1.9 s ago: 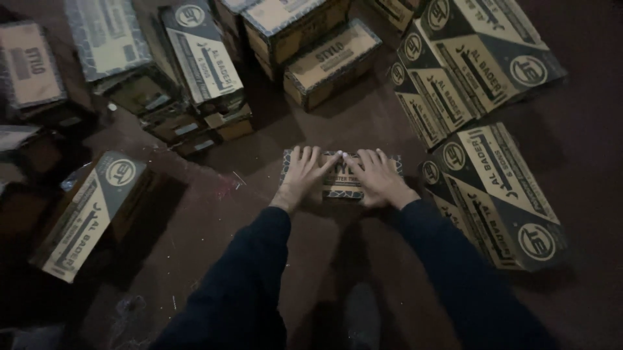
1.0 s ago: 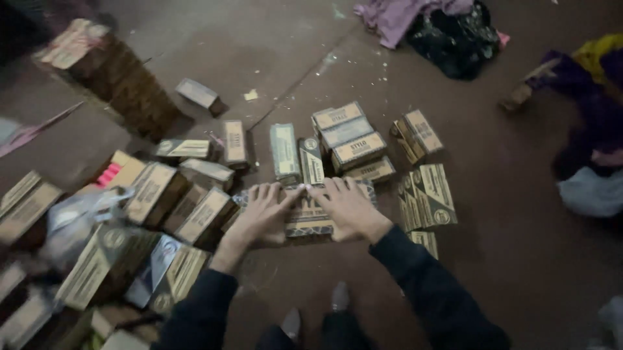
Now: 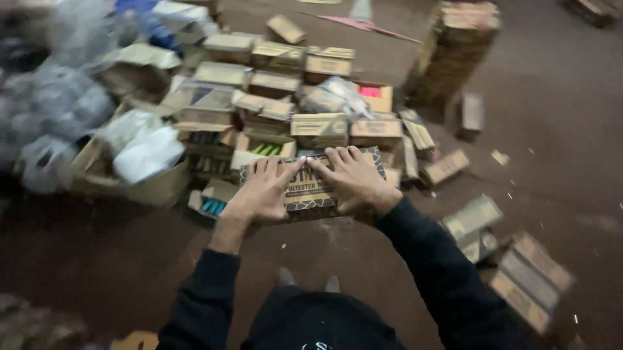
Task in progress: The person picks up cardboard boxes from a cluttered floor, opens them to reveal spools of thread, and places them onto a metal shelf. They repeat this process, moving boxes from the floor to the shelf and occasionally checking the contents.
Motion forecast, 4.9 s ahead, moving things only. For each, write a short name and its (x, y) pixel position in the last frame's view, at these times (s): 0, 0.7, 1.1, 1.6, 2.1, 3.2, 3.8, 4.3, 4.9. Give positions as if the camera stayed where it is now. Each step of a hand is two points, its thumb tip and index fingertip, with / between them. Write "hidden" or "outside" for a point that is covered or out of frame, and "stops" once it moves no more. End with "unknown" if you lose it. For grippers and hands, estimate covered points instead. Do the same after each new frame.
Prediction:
brown STYLO thread box with patterned edges: (311, 183) (82, 222) outside outside outside outside outside outside outside
left hand: (282, 210)/(303, 160) (83, 268)/(53, 210) outside outside outside outside outside outside outside
right hand: (329, 215)/(316, 169) (127, 237)/(57, 205) (6, 261)/outside outside outside outside outside outside outside

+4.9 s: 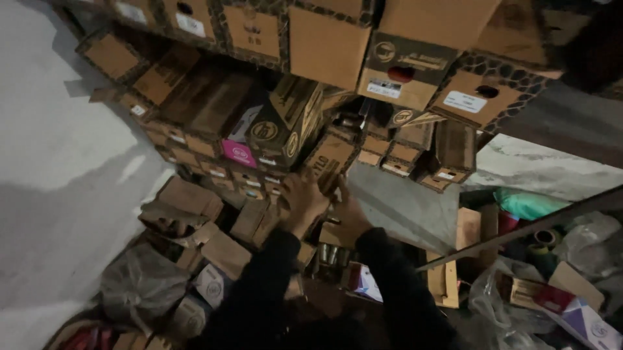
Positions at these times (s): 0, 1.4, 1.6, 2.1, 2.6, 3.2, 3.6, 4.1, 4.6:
brown STYLO thread box with patterned edges: (324, 167) (332, 149) (334, 147) (332, 145) (329, 141) (336, 145) (341, 146) (338, 145) (332, 142)
left hand: (336, 194)/(309, 170) (320, 190)/(331, 165) (330, 190)/(332, 158) (343, 185)/(328, 154) (341, 180)/(325, 152) (337, 176)/(331, 160) (336, 179)/(329, 162) (344, 178)/(323, 156) (345, 174)/(318, 149)
right hand: (333, 211)/(343, 174) (331, 165)/(345, 171) (337, 163)/(346, 170) (344, 151)/(347, 160) (338, 142)/(342, 143) (339, 174)/(349, 163) (341, 180)/(352, 166) (344, 186)/(349, 175) (355, 181)/(354, 171)

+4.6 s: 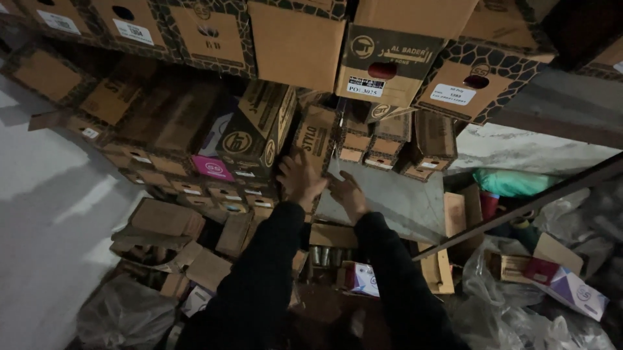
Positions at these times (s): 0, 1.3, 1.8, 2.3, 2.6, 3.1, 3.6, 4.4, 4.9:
brown STYLO thread box with patterned edges: (312, 144) (327, 180) (317, 184) (308, 217) (308, 230) (337, 218) (333, 182) (326, 154) (317, 153)
left hand: (331, 176)/(299, 153) (324, 167)/(302, 174) (321, 194)/(300, 191) (308, 230)/(310, 189) (302, 218)/(321, 193) (317, 182)/(298, 144) (312, 186)/(307, 174) (307, 175)/(300, 161) (296, 180)/(295, 165)
right hand: (343, 182)/(340, 171) (345, 177)/(340, 185) (334, 200)/(346, 175) (328, 219)/(322, 184) (320, 237)/(314, 206) (346, 228)/(351, 193) (330, 174)/(336, 178) (334, 148)/(332, 156) (326, 147)/(326, 156)

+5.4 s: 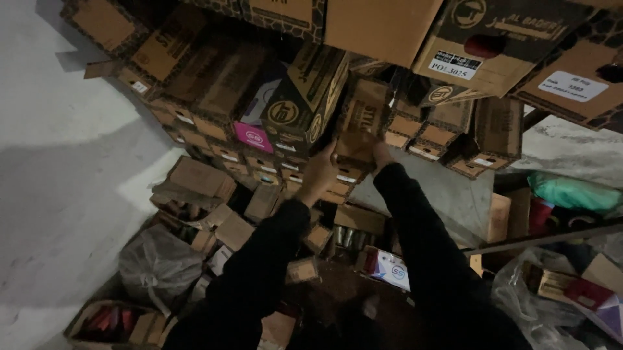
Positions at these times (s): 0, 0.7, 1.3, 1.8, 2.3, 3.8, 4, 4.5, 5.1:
left hand: (335, 159)/(337, 144) (326, 166)/(326, 156) (339, 172)/(333, 142) (357, 175)/(353, 138) (356, 165)/(359, 142) (367, 172)/(361, 143) (367, 172)/(361, 144) (354, 172)/(353, 143) (352, 169)/(354, 147)
right hand: (364, 128)/(364, 132) (351, 150)/(349, 149) (364, 151)/(366, 156) (384, 142)/(375, 155) (379, 113)/(372, 121) (363, 176)/(368, 178) (363, 174)/(365, 175) (372, 131)/(377, 126) (366, 132)/(373, 128)

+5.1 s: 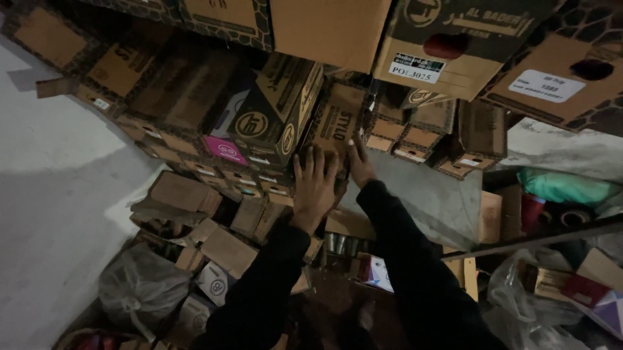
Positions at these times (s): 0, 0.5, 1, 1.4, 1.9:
left hand: (335, 179)/(335, 156) (340, 180)/(333, 158) (347, 204)/(344, 178) (391, 296)/(388, 260) outside
right hand: (348, 139)/(358, 133) (352, 168)/(356, 153) (345, 248)/(373, 194) (403, 309)/(420, 269) outside

